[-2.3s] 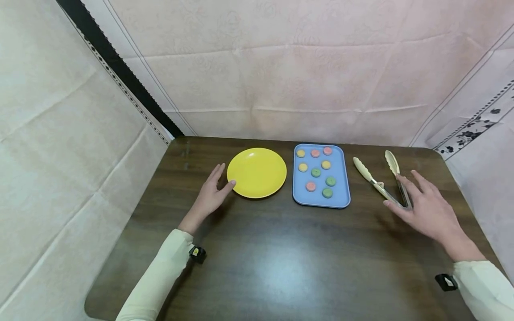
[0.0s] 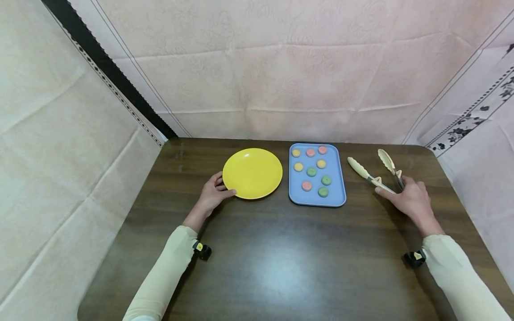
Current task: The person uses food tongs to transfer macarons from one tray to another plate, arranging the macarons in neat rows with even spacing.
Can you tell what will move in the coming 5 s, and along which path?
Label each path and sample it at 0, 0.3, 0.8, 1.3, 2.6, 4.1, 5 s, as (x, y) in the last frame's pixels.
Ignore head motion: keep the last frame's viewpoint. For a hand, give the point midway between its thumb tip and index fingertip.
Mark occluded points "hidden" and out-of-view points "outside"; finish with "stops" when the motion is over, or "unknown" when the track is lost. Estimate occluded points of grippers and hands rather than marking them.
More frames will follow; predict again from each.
cream and steel food tongs: (388, 178) (388, 179) (393, 175) (398, 174) (368, 194) (363, 195) (359, 173)
green macaron: (323, 192) (323, 192) (323, 192) (323, 192) (323, 192) (322, 191) (318, 166)
right hand: (389, 183) (390, 183) (395, 183) (403, 181) (375, 199) (369, 199) (366, 178)

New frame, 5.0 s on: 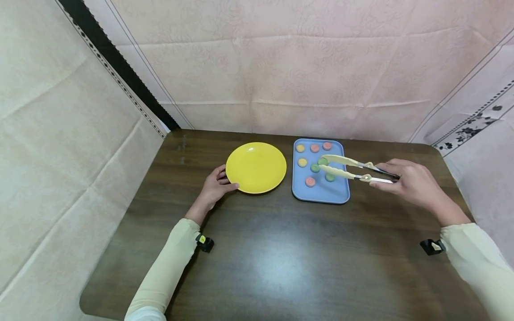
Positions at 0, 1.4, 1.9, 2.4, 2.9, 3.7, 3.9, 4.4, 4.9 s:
cream and steel food tongs: (366, 171) (317, 145) (303, 141) (289, 143) (278, 148) (272, 154) (272, 153) (291, 148) (320, 151)
green macaron: (323, 162) (279, 141) (266, 139) (256, 143) (247, 148) (245, 156) stops
right hand: (372, 176) (325, 150) (310, 146) (295, 149) (282, 152) (276, 157) (278, 156) (296, 153) (325, 155)

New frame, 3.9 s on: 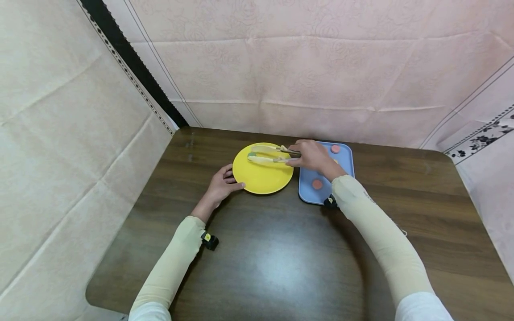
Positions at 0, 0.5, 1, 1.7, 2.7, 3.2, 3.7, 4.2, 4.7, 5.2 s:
cream and steel food tongs: (280, 154) (299, 150) (329, 153) (359, 171) (372, 190) (372, 193) (373, 193) (374, 193) (374, 187) (365, 170)
green macaron: (338, 180) (338, 180) (338, 180) (338, 180) (338, 180) (338, 180) (338, 180) (339, 179) (339, 171) (327, 158)
right hand: (285, 157) (304, 154) (335, 158) (367, 176) (380, 196) (378, 199) (380, 200) (382, 200) (381, 193) (372, 177)

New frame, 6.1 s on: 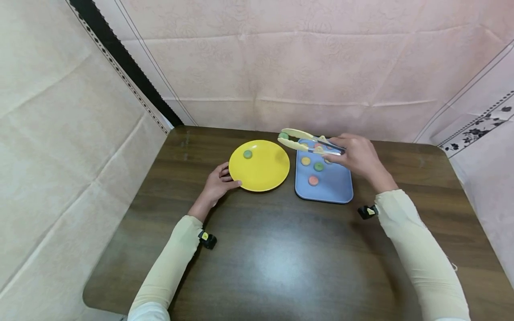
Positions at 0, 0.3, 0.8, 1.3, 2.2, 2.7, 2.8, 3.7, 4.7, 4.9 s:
cream and steel food tongs: (319, 144) (305, 145) (290, 151) (286, 154) (306, 151) (335, 160) (340, 162) (349, 187) (349, 192) (349, 192)
green macaron: (284, 136) (271, 139) (260, 148) (258, 152) stops
right hand: (324, 150) (310, 151) (293, 156) (290, 158) (310, 155) (340, 166) (344, 169) (355, 193) stops

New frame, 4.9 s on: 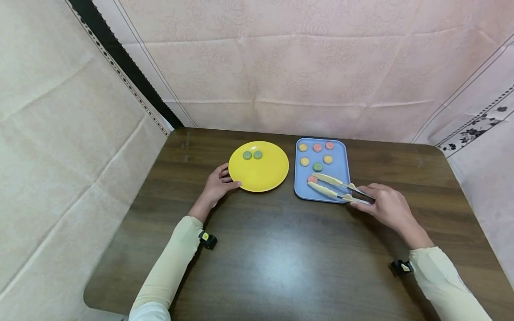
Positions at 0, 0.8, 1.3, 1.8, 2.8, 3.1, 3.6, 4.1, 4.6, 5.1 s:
cream and steel food tongs: (349, 192) (337, 167) (321, 157) (309, 152) (300, 156) (303, 154) (320, 157) (346, 168) (354, 179) (352, 180)
pink macaron: (312, 180) (299, 154) (284, 146) (275, 144) (268, 154) stops
right hand: (353, 196) (342, 172) (326, 161) (311, 154) (302, 160) (307, 158) (325, 161) (351, 174) (359, 184) (357, 184)

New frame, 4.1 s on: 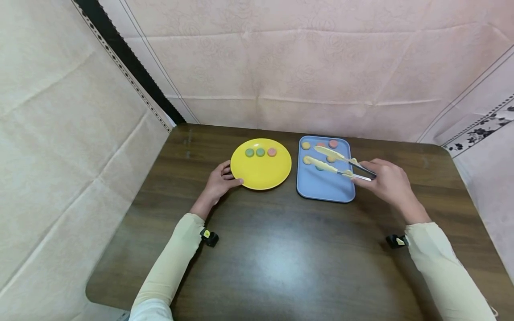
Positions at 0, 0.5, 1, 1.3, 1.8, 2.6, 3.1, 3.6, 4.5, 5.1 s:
cream and steel food tongs: (350, 167) (358, 178) (356, 179) (355, 179) (354, 177) (331, 156) (299, 154) (283, 162) (280, 165) (302, 152)
green macaron: (320, 167) (320, 167) (320, 167) (320, 165) (320, 163) (293, 144) (263, 146) (251, 157) (249, 161) (249, 161)
right hand: (355, 173) (363, 183) (361, 184) (360, 184) (359, 182) (335, 162) (303, 158) (286, 166) (284, 168) (307, 157)

